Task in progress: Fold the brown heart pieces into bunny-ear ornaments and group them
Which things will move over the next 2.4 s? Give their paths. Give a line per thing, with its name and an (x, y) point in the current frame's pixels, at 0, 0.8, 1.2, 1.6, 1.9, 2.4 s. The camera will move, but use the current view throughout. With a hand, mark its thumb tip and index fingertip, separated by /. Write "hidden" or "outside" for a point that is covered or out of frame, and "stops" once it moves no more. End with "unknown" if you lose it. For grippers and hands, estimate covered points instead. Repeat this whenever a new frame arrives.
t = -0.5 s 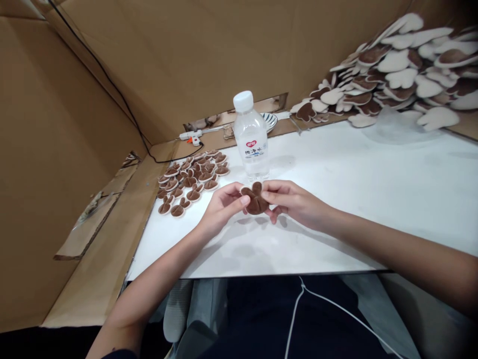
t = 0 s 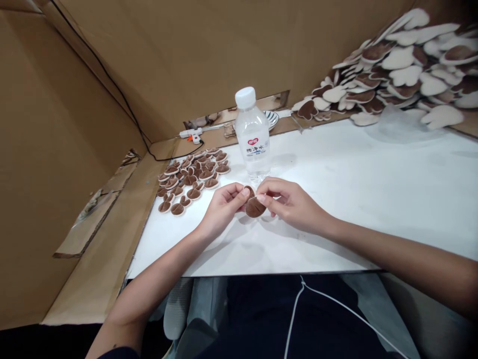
left hand: (252, 191)/(249, 201) (248, 189)/(248, 191) (249, 196)/(246, 185) (255, 203)/(247, 182) (258, 210)/(254, 188) (261, 215)/(254, 187)
right hand: (259, 198)/(258, 205) (257, 203)/(257, 195) (262, 199)/(260, 189) (260, 199)/(258, 186) (258, 194)/(257, 203) (262, 188)/(260, 195)

